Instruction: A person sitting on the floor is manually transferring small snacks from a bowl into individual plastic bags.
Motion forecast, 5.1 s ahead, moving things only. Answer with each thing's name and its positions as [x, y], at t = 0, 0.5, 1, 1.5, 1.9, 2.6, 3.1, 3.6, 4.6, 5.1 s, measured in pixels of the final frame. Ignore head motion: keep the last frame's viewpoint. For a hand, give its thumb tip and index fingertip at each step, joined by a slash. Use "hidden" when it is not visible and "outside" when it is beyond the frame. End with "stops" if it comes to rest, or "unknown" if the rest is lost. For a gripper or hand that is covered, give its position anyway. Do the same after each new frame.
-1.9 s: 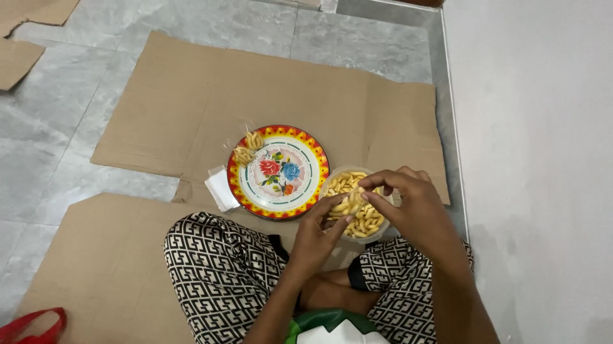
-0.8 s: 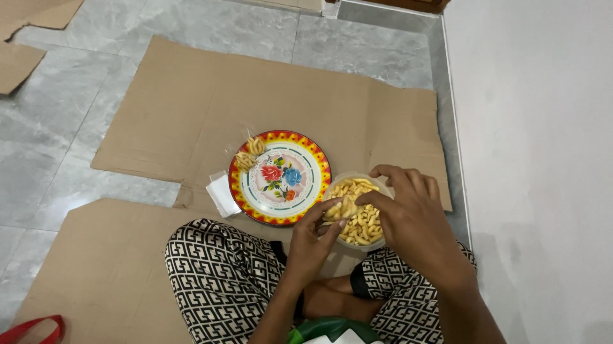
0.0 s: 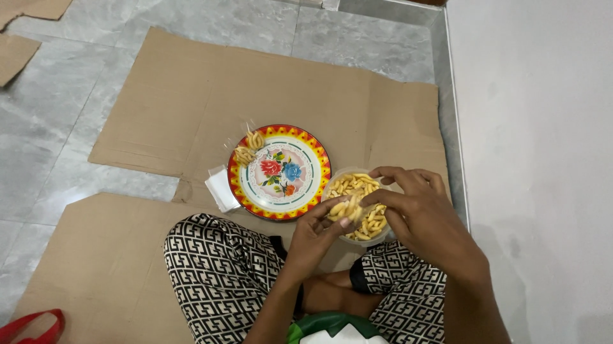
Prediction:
small clear plastic snack bag: [347, 209] [346, 213] [345, 211] [344, 209] [342, 206] [322, 195] [334, 196] [341, 196] [350, 204] [348, 203]
left hand: [346, 225]/[346, 202] [345, 222]/[348, 207] [341, 217]/[346, 205] [343, 217]/[348, 205] [340, 212]/[342, 199] [324, 208]/[319, 187] [336, 211]/[326, 183] [346, 220]/[332, 185] [352, 221]/[347, 190] [349, 221]/[344, 189]
right hand: [392, 211]/[367, 209] [390, 215]/[367, 219] [393, 220]/[367, 224] [391, 222]/[362, 225] [381, 215]/[355, 224] [357, 225]/[363, 218] [358, 222]/[359, 213] [393, 196]/[386, 187] [373, 200]/[374, 198] [371, 197]/[367, 207]

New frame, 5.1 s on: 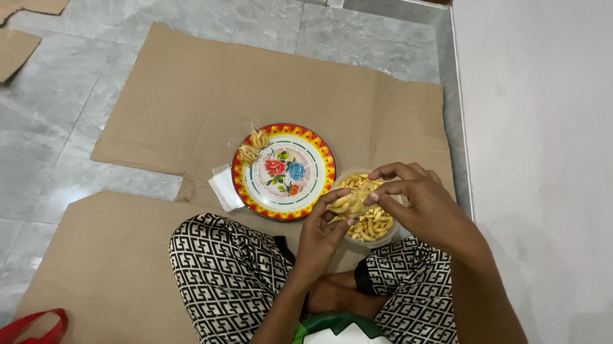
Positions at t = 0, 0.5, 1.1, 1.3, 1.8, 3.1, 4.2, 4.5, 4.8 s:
right hand: [375, 196]/[371, 206] [375, 202]/[369, 216] [380, 204]/[367, 209] [386, 195]/[366, 202] [384, 199]/[368, 207] [380, 201]/[367, 210] [375, 207]/[364, 204] [371, 208]/[362, 205] [370, 204]/[363, 205]

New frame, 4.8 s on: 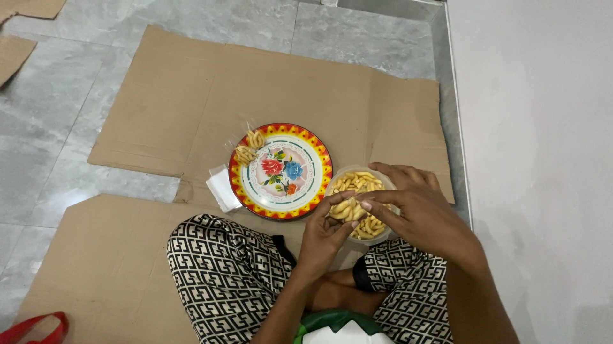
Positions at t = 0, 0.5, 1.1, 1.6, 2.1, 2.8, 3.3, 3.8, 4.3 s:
small clear plastic snack bag: [349, 208] [348, 206] [351, 203] [354, 201] [346, 197] [277, 150] [278, 121] [271, 106] [265, 106]
left hand: [358, 221]/[352, 189] [360, 218]/[355, 189] [361, 216]/[346, 189] [356, 208]/[345, 196] [338, 199]/[338, 195] [265, 160]/[265, 163] [271, 134]/[270, 133] stops
right hand: [368, 203]/[361, 204] [369, 205]/[366, 208] [349, 220]/[353, 195] [351, 202]/[348, 202] [349, 190]/[351, 206] [395, 202]/[398, 191] [393, 210]/[395, 194] stops

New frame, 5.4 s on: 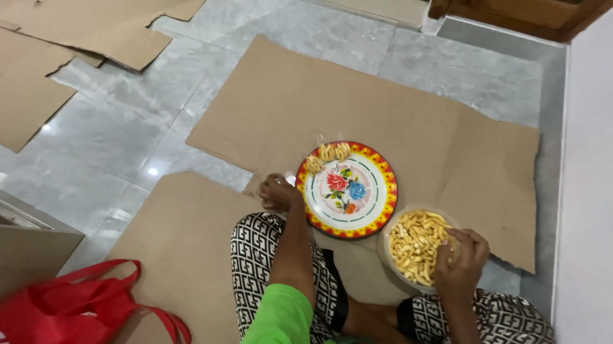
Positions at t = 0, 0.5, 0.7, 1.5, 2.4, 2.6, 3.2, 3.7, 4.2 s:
small clear plastic snack bag: hidden [280, 187] [313, 199] [392, 237] [404, 245] [405, 247] [396, 250] [389, 246] [392, 243]
left hand: [282, 179]/[281, 177] [283, 174]/[282, 172] [325, 188]/[320, 188] [396, 239]/[390, 237] [398, 251]/[407, 240] [399, 253]/[412, 243] [394, 255]/[414, 233] [382, 256]/[403, 229] [392, 248]/[406, 228]
right hand: [446, 246]/[450, 231] [441, 239]/[443, 226] [436, 235]/[438, 221] [398, 241]/[401, 230] [401, 263]/[402, 250] [403, 264]/[403, 252] [399, 276]/[388, 256] [402, 271]/[390, 248] [396, 270]/[393, 243]

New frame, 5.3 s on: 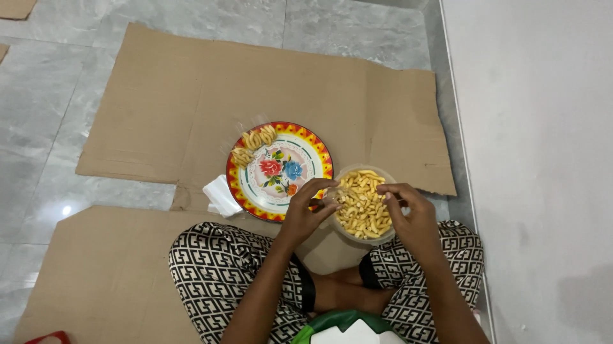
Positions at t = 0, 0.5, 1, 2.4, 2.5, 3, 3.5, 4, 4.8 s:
right hand: [390, 194]/[379, 187] [353, 197]/[349, 189] [349, 190]/[349, 190] [350, 196]/[350, 192] [349, 196]/[349, 192] [349, 197]/[350, 196] [364, 211]/[360, 207] [365, 214]/[361, 206] [343, 202]/[344, 194]

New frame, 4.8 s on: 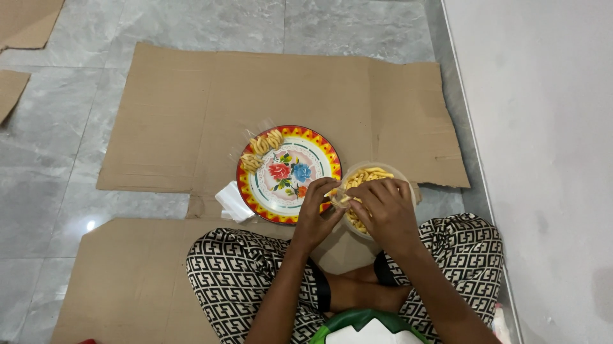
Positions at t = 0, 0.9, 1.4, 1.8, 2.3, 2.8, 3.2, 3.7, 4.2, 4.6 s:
small clear plastic snack bag: [335, 196] [326, 187] [330, 191] [334, 192] [337, 193] [340, 193] stops
left hand: [346, 206]/[341, 182] [340, 198]/[325, 175] [343, 202]/[332, 177] [346, 203]/[336, 181] [347, 203]/[338, 180] stops
right hand: [348, 200]/[347, 192] [372, 210]/[368, 198] [361, 208]/[362, 200] [359, 208]/[363, 200] [359, 209]/[358, 203] [351, 189]/[356, 185] [349, 191]/[349, 187] [366, 188]/[363, 182] [376, 208]/[375, 203] [384, 189]/[385, 180]

